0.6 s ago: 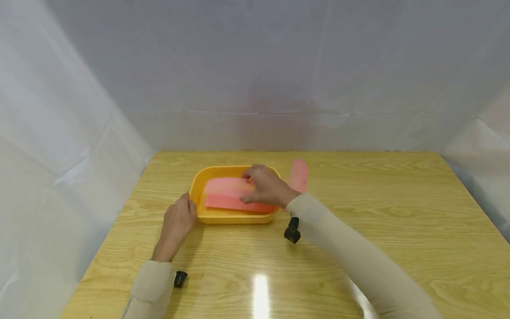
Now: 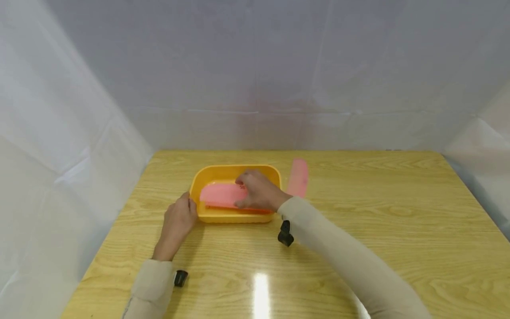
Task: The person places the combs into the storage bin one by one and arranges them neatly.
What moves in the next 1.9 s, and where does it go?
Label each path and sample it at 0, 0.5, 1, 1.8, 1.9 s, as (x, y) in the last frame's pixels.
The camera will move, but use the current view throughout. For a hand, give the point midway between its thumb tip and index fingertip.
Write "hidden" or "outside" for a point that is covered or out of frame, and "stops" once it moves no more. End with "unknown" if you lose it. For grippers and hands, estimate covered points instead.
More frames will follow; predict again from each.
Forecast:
right hand: (229, 193) (231, 195) (233, 196) (245, 178) (252, 173)

